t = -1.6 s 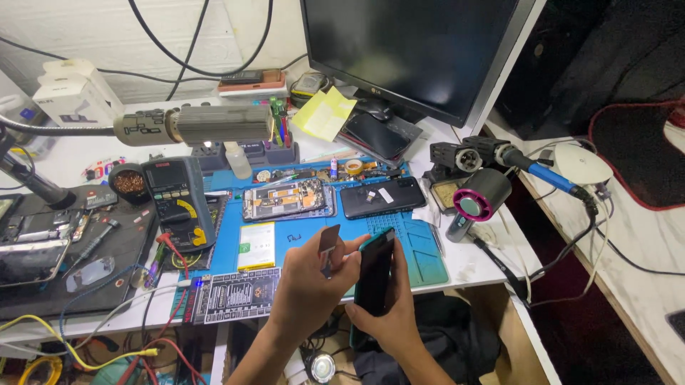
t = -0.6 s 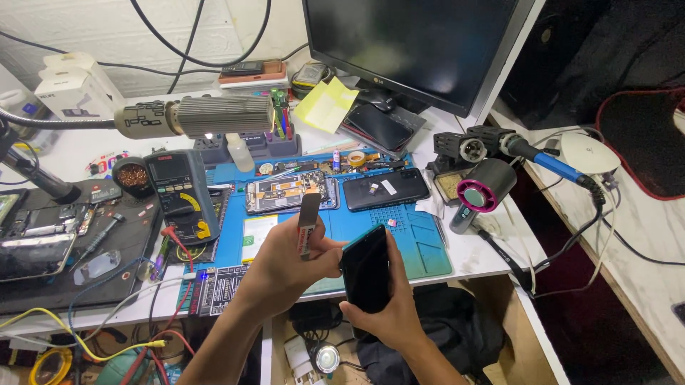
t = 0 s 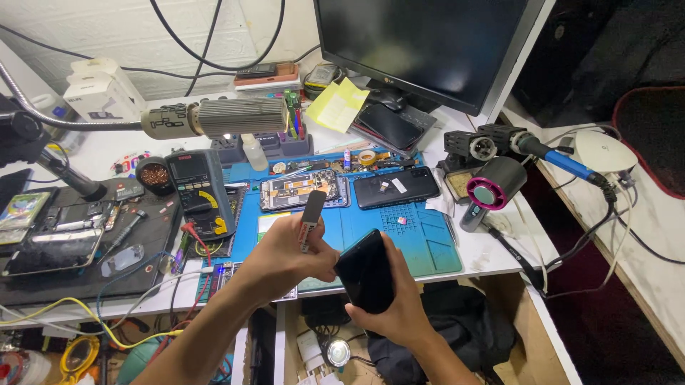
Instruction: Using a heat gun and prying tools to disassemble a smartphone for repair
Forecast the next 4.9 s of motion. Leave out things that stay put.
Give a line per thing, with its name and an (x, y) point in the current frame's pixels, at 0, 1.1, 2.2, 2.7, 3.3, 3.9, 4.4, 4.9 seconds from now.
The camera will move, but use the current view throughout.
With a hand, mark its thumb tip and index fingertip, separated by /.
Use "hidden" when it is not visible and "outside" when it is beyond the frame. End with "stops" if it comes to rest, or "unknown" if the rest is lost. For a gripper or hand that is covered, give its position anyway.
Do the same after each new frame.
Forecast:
teal smartphone: (365, 273) (352, 277) (409, 238) (409, 254) (408, 246) (404, 244) (413, 246) (400, 251)
flat metal pry tool: (309, 220) (312, 211) (337, 256) (336, 236) (335, 216) (345, 251) (248, 246) (298, 254)
left hand: (332, 264)/(306, 250) (330, 244)/(317, 233) (395, 297)/(397, 275) (378, 280)/(370, 250) (332, 234)/(331, 231) (368, 264)/(368, 265) (252, 246)/(261, 250) (303, 254)/(312, 252)
right hand: (348, 303)/(383, 233) (341, 312)/(368, 237) (414, 252)/(400, 249) (410, 245)/(387, 223) (412, 245)/(405, 228) (391, 265)/(381, 236) (403, 262)/(396, 233) (385, 265)/(381, 241)

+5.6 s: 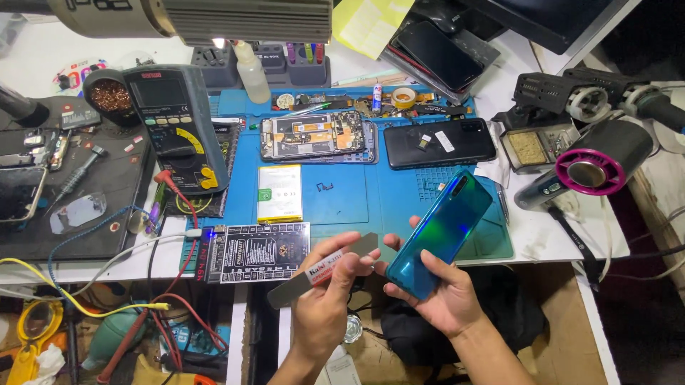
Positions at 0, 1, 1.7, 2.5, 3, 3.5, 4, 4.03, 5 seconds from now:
flat metal pry tool: (323, 269) (343, 282) (344, 287) (356, 303) (358, 301) (342, 291) (346, 294) (348, 294) (338, 292)
left hand: (352, 257)/(355, 237) (372, 267)/(376, 254) (370, 270)/(376, 259) (383, 274)/(388, 269) (386, 276)/(391, 267) (378, 272)/(376, 261) (381, 276)/(380, 266) (381, 276)/(380, 266) (377, 268)/(376, 264)
right hand: (423, 255)/(413, 222) (420, 252)/(409, 219) (416, 253)/(404, 222) (416, 252)/(406, 222) (418, 252)/(410, 219) (412, 261)/(399, 226) stops

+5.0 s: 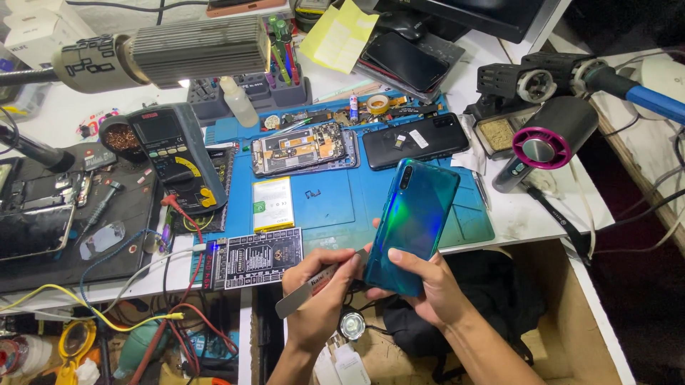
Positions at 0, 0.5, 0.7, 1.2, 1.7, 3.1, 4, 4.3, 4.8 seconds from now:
teal smartphone: (412, 227) (428, 218) (446, 220) (364, 293) (411, 267) (405, 267) stops
flat metal pry tool: (319, 282) (288, 301) (335, 270) (311, 218) (293, 223) (322, 253) (326, 256) (333, 265) (338, 269)
left hand: (356, 259)/(355, 256) (320, 264)/(340, 258) (363, 251)/(372, 251) (357, 232)/(335, 253) (291, 216)/(323, 208) (348, 237)/(352, 222) (352, 240)/(356, 223) (359, 244)/(354, 216) (363, 246)/(366, 229)
right hand: (390, 252)/(376, 224) (405, 236)/(397, 203) (423, 238)/(419, 196) (406, 244)/(368, 241) (422, 230)/(391, 240) (419, 229)/(387, 226) (413, 234)/(390, 222) (413, 234)/(394, 220) (410, 234)/(397, 213)

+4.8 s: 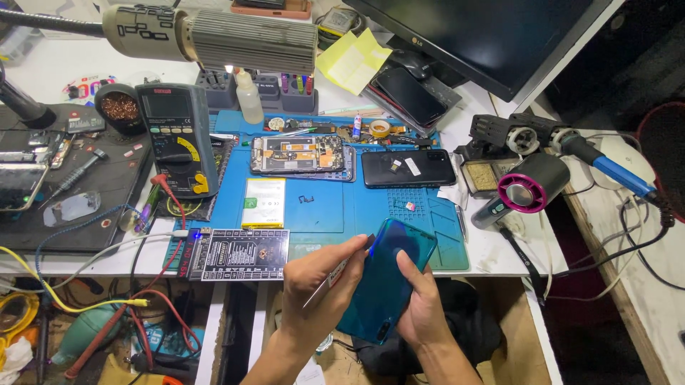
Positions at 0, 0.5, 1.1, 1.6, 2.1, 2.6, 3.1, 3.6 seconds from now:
teal smartphone: (385, 281) (385, 282) (391, 276) (385, 285) (398, 273) stops
flat metal pry tool: (335, 275) (335, 276) (344, 285) (326, 273) (337, 279) (340, 283) (331, 279) (340, 290)
left hand: (362, 255)/(367, 240) (363, 256)/(368, 241) (366, 258)/(373, 244) (358, 251)/(363, 238) (371, 258)/(377, 253) (373, 260)/(379, 256) (372, 256)/(374, 254) (373, 257)/(375, 262)
right hand: (401, 253)/(388, 232) (400, 254)/(389, 233) (395, 256)/(390, 233) (397, 255)/(388, 239) (416, 246)/(392, 234) (417, 248)/(397, 232) (413, 249)/(398, 232) (405, 249)/(392, 235)

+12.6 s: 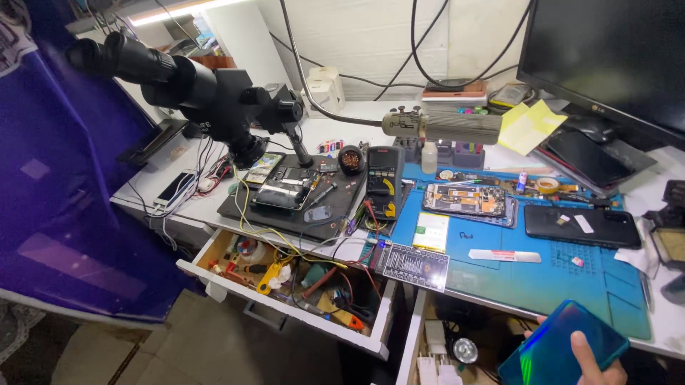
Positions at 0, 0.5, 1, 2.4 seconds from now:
teal smartphone: (562, 351) (567, 355) (573, 357) (549, 380)
right hand: (572, 331)/(571, 315) (583, 326)/(575, 311) (586, 327)/(576, 311) (561, 345)/(542, 328)

